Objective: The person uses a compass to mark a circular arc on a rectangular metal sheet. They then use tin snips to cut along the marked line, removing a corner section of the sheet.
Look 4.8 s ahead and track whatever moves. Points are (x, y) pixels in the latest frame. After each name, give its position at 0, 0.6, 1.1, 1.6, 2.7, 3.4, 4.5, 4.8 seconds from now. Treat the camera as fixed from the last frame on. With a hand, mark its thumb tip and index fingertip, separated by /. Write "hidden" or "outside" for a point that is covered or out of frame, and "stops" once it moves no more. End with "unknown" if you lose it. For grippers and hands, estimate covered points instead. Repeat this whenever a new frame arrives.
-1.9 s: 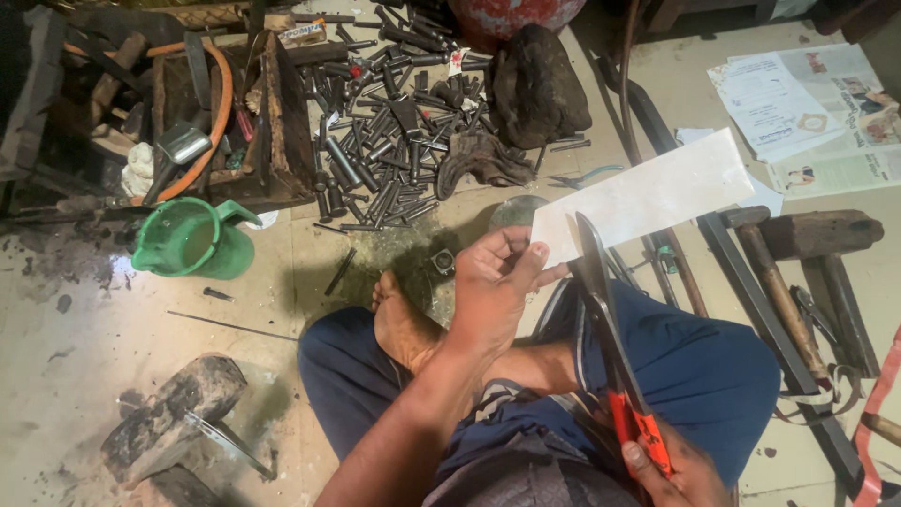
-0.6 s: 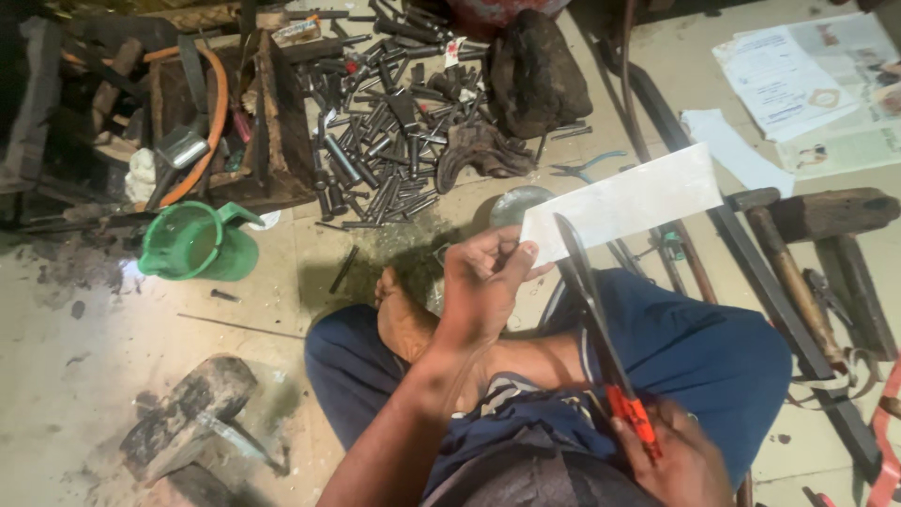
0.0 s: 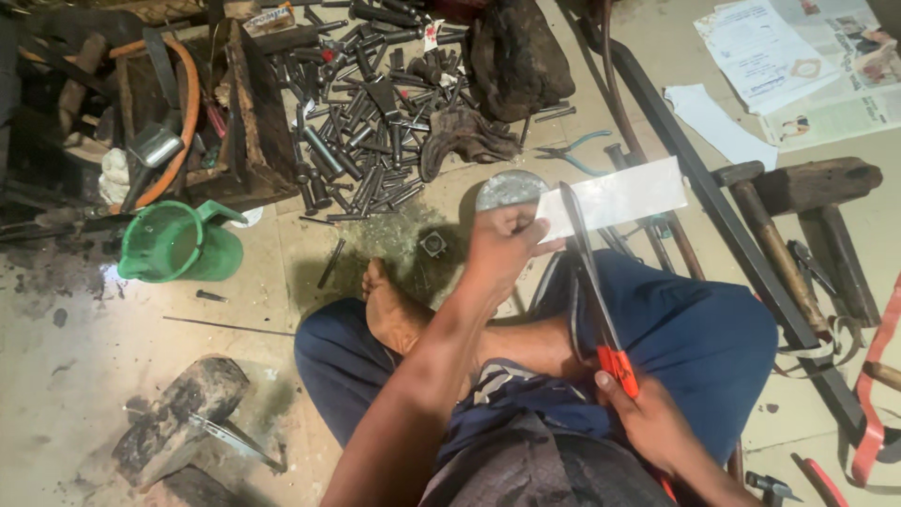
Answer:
large red-handled tin snips: (605, 327) (621, 318) (692, 358) (666, 375) (603, 358) (574, 342) (660, 368) (626, 340)
rectangular metal sheet: (612, 199) (604, 214) (598, 227) stops
small polygonal metal piece: hidden (591, 203) (534, 216) (520, 219) (511, 226) (492, 220) (527, 194) (528, 177)
left hand: (546, 222)/(549, 219) (583, 208)/(585, 205) (528, 218)/(526, 187) (511, 213)/(514, 219) (513, 217)/(521, 210) (490, 214)/(497, 209) (529, 212)/(520, 188) (532, 191)/(526, 173)
right hand: (601, 378)/(604, 396) (608, 360)/(603, 379) (694, 408)/(721, 419) (672, 436)/(685, 426) (611, 413)/(604, 387) (573, 384)/(585, 390) (662, 438)/(671, 423) (629, 403)/(628, 385)

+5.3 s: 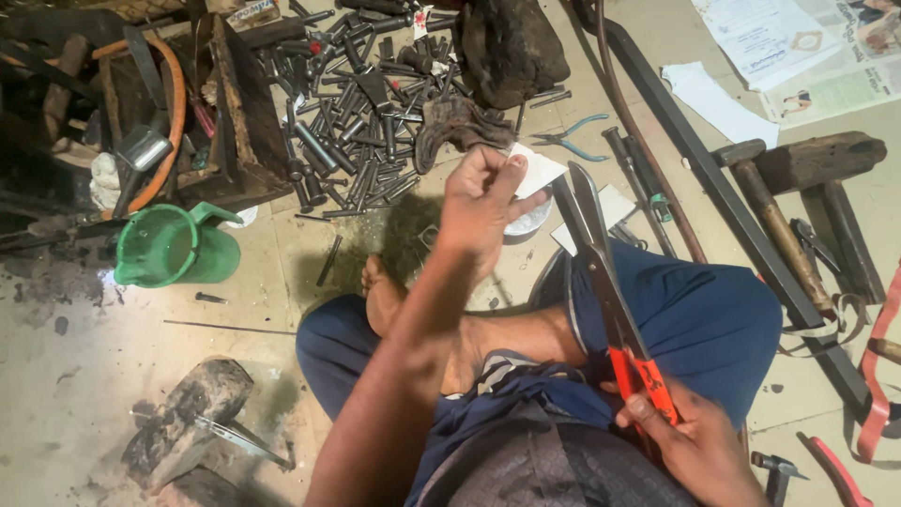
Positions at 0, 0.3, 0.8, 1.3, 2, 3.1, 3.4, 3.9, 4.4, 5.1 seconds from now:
large red-handled tin snips: (624, 330) (625, 330) (622, 331) (610, 332) (598, 313) (602, 319) (605, 331) (599, 332) (582, 331) (658, 334)
small polygonal metal piece: (536, 170) (553, 177) (555, 186) (549, 190) (499, 202) (500, 192) (519, 195) (518, 197) (504, 204) (497, 191)
left hand: (518, 165)/(514, 176) (541, 168)/(533, 182) (546, 181)/(539, 195) (543, 179)/(536, 197) (499, 191)/(493, 195) (496, 188)/(501, 192) (515, 190)/(517, 196) (516, 193)/(511, 204) (504, 199)/(503, 207) (503, 198)/(490, 202)
right hand: (631, 398)/(628, 370) (636, 404)/(626, 381) (626, 403)/(627, 389) (613, 386)/(608, 380) (597, 362)/(598, 377) (618, 379)/(621, 384) (619, 397)/(615, 369) (612, 395)/(606, 365) (582, 375)/(592, 384) (658, 383)/(658, 399)

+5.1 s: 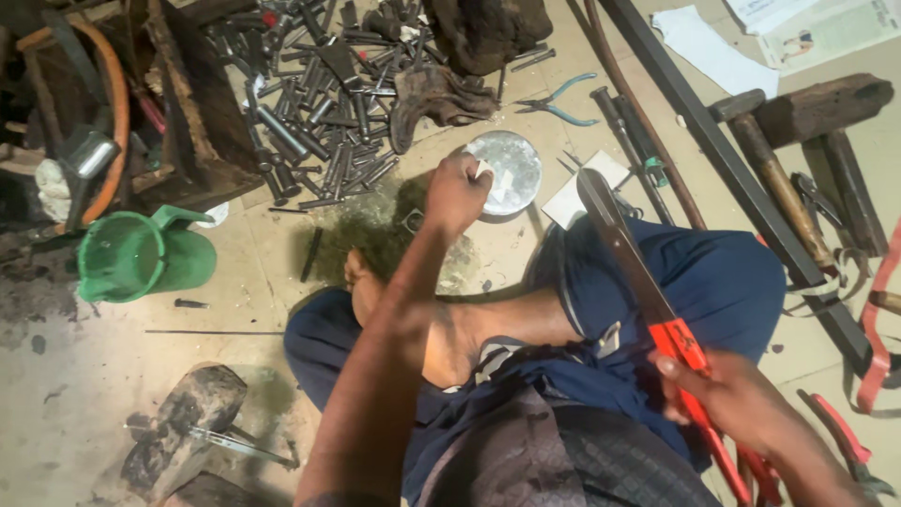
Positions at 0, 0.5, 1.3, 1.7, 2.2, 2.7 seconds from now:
large red-handled tin snips: (659, 310) (634, 414) stops
small polygonal metal piece: (481, 169) (473, 168) (406, 213) (418, 222) (526, 253) (595, 335)
small red spring-loaded cutters: (853, 453) (853, 453) (853, 453) (897, 473) outside (832, 322)
left hand: (488, 176)/(475, 181) (462, 173)/(449, 151) (398, 222)/(399, 210) (412, 232)/(406, 221) (519, 252)/(519, 248) (584, 347)/(602, 323)
right hand: (660, 360)/(660, 375) (690, 478)/(679, 405) outside (795, 468)/(788, 478) (895, 378)/outside (689, 383)/(678, 328)

